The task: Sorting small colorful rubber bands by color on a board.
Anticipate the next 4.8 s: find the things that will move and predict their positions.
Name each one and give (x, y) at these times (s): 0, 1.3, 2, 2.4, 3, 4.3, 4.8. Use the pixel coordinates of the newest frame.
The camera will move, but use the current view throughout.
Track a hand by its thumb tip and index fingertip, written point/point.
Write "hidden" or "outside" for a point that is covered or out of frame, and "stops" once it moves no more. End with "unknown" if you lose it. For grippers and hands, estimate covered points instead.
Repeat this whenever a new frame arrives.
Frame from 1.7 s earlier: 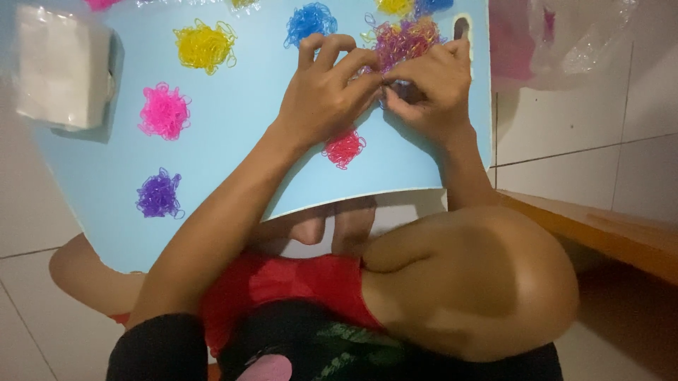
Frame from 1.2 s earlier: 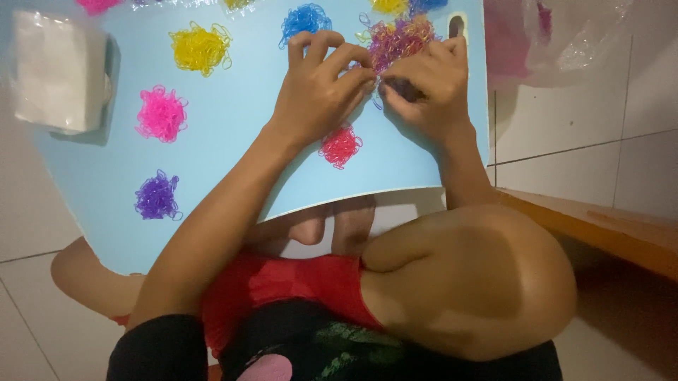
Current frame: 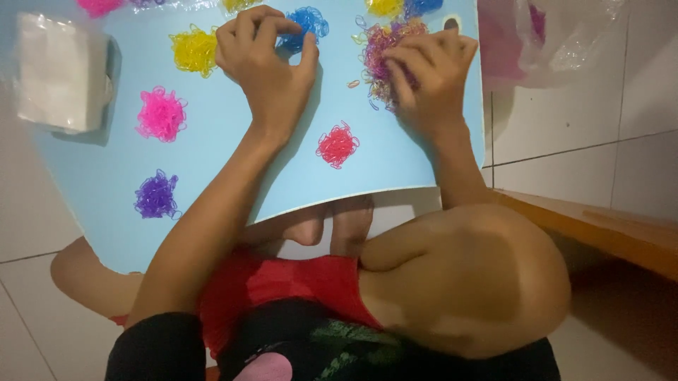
pile of mixed-color rubber bands: (392, 55) (391, 57) (390, 61) (392, 61) (395, 66) (394, 76) (384, 78)
left hand: (312, 28)/(301, 30) (339, 48)/(344, 29) (357, 164)/(360, 134) (360, 143)/(353, 107) (355, 87)/(352, 87) (330, 142)/(335, 137) (355, 154)/(352, 140)
right hand: (387, 56)/(384, 56) (383, 63)/(387, 46) (361, 89)/(364, 85) (361, 78)/(369, 85) (359, 89)/(372, 80) (396, 66)/(401, 66) (400, 69)/(400, 71)

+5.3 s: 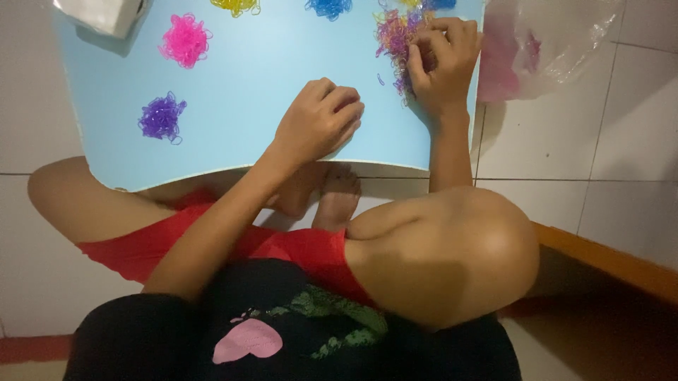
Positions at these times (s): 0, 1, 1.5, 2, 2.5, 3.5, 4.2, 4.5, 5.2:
pile of mixed-color rubber bands: (402, 40) (402, 41) (405, 38) (410, 41) (410, 41) (410, 41) (416, 41) (417, 43) (425, 40)
purple rubber band: (380, 79) (380, 79) (380, 79) (382, 76) (344, 75) hidden hidden hidden hidden
left hand: (355, 112)/(357, 110) (356, 112)/(360, 106) (356, 106)/(356, 78) (345, 94)/(346, 69) (343, 85)/(345, 72) (189, 101)/(188, 97) (312, 80)/(318, 66) (311, 83)/(315, 67) (415, 55)/(421, 37)
right hand: (412, 46)/(414, 47) (408, 43)/(406, 34) (407, 57)/(408, 48) (384, 70)/(387, 73) (348, 65)/(349, 68) (458, 29)/(452, 25) (425, 55)/(424, 58) (432, 55)/(429, 54) (427, 58)/(434, 45)

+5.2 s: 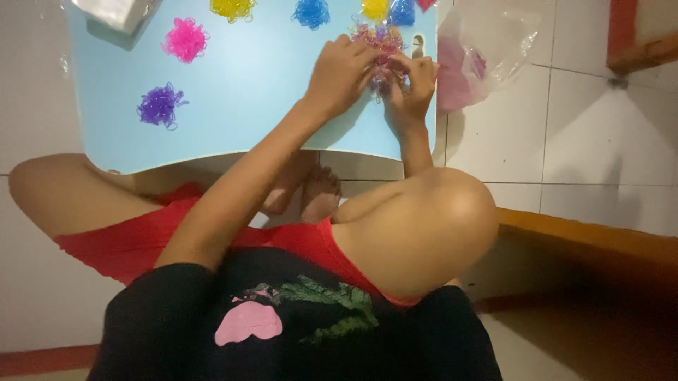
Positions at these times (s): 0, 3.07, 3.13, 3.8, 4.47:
pile of mixed-color rubber bands: (381, 53) (372, 53) (372, 54) (371, 59) (369, 59)
left hand: (375, 69)/(379, 53) (298, 47)/(294, 40) (302, 48)/(298, 41) (334, 60)/(333, 56) (339, 63)/(337, 51)
right hand: (386, 71)/(390, 59) (375, 79)/(378, 72) (375, 78)/(378, 70) (386, 74)/(382, 64) (385, 74)/(381, 63)

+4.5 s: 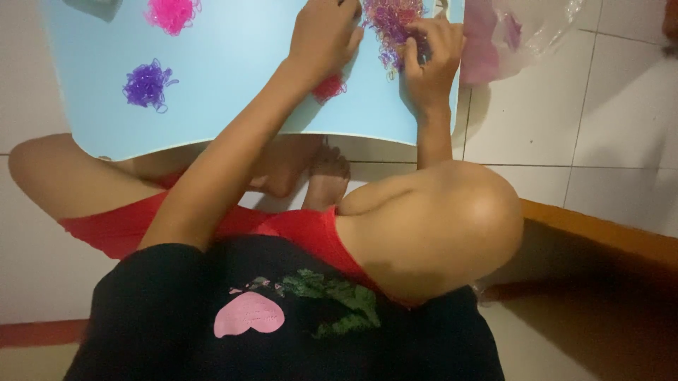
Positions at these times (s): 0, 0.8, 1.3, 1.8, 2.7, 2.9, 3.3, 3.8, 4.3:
pile of mixed-color rubber bands: (393, 25) (402, 28) (407, 27) (407, 23) (408, 27) (410, 25) (411, 26) (410, 28) (409, 22)
left hand: (357, 28)/(355, 13) (386, 32)/outside (383, 35)/(387, 19) (383, 31)/outside (394, 43)/(406, 22) (394, 39)/(400, 28) (394, 39)/(400, 29) (394, 41)/(399, 30) (399, 27)/(397, 25)
right hand: (409, 42)/(406, 30) (436, 50)/(435, 18) (406, 40)/(421, 16) (426, 43)/(424, 20) (412, 37)/(414, 26) (412, 38)/(413, 22) (409, 34)/(411, 22) (416, 26)/(417, 22) (403, 36)/(407, 31)

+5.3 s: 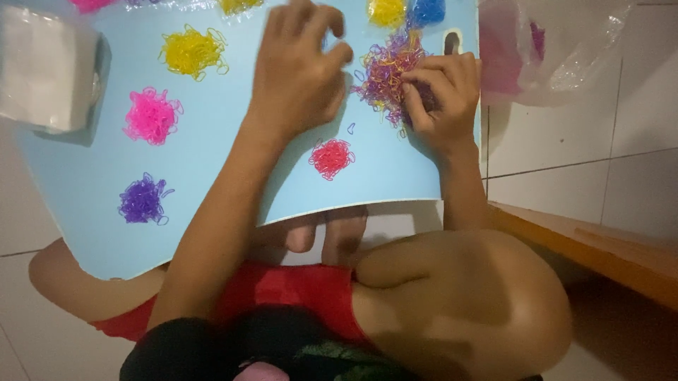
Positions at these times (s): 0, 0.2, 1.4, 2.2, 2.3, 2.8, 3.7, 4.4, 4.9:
left hand: (333, 58)/(334, 55) (351, 70)/(346, 73) (347, 72)/(342, 75) (348, 164)/(339, 116) (353, 159)/(337, 108) (344, 131)/(344, 124) (230, 157)/(227, 151) (373, 86)/(372, 53) (369, 71)/(371, 57)
right hand: (405, 83)/(404, 78) (404, 84)/(403, 80) (375, 96)/(373, 89) (343, 116)/(350, 115) (349, 106)/(355, 106) (354, 113)/(360, 114) (382, 87)/(376, 85) (409, 95)/(405, 71) (436, 86)/(431, 71)

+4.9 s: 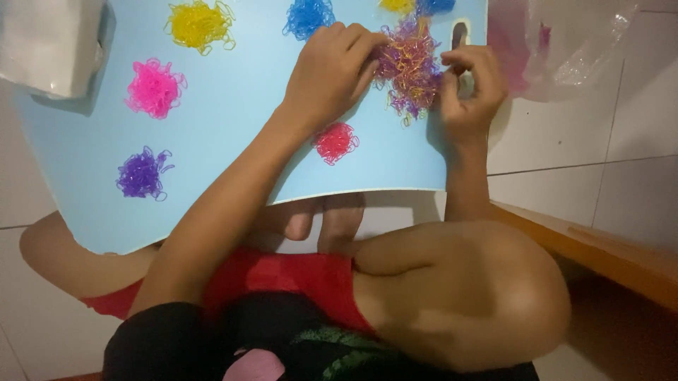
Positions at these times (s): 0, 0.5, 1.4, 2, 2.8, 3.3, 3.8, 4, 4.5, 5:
left hand: (378, 56)/(382, 40) (375, 63)/(382, 42) (382, 73)/(391, 46) (381, 74)/(387, 53) (381, 71)/(389, 42) (382, 74)/(391, 47) (383, 75)/(391, 54) (382, 73)/(390, 52) (386, 89)/(390, 52) (383, 75)/(389, 53)
right hand: (445, 74)/(442, 57) (431, 113)/(445, 71) (404, 98)/(405, 92) (403, 100)/(402, 96) (455, 109)/(451, 85) (409, 112)/(427, 82) (425, 98)/(431, 82) (428, 96)/(433, 78) (432, 92)/(431, 83) (430, 97)/(433, 89)

